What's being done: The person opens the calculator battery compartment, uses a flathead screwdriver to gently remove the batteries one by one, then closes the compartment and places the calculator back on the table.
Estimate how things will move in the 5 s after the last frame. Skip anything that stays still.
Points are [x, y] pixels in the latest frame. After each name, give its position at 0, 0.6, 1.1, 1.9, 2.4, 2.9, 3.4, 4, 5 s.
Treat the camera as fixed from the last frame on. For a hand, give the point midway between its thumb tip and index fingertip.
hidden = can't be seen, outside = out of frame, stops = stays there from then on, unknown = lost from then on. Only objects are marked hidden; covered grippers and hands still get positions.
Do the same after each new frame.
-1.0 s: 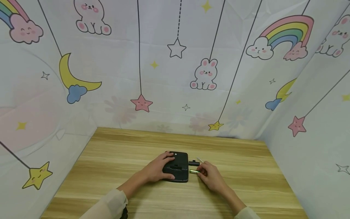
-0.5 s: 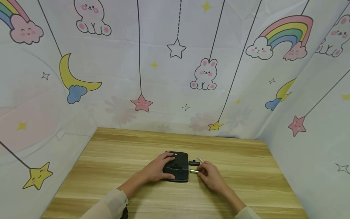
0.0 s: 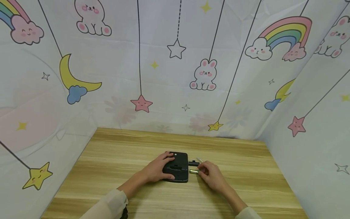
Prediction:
black battery cover: [194, 164] [194, 164] [194, 164] [193, 163] [193, 163] [193, 163] [194, 162] [193, 160] [185, 163]
right hand: [195, 169] [195, 166] [194, 162] [191, 161] [190, 162] [190, 162] [191, 161] [189, 160] [182, 163]

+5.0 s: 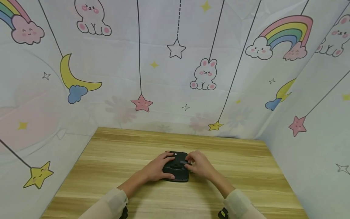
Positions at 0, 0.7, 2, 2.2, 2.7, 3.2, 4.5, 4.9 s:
black battery cover: [185, 162] [181, 163] [176, 166] stops
right hand: [182, 162] [178, 163] [173, 166] [173, 166] [172, 166] [172, 166] [175, 167] [174, 168]

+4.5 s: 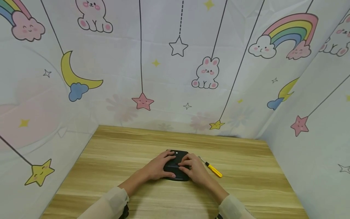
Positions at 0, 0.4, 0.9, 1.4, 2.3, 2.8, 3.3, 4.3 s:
right hand: [175, 166] [175, 166] [176, 166] [177, 167] [186, 167] stops

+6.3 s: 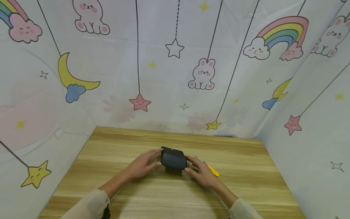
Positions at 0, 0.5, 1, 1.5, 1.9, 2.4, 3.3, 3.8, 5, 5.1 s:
black calculator: [173, 159] [174, 152] [175, 146] [174, 148] [175, 148] [177, 147] [176, 149] [175, 150] [170, 159] [170, 160]
left hand: [160, 156] [159, 148] [159, 144] [158, 143] [160, 143] [162, 143] [161, 146] [160, 147] [156, 155] [156, 156]
right hand: [183, 161] [184, 153] [184, 150] [183, 149] [184, 148] [186, 146] [186, 147] [185, 147] [181, 155] [180, 156]

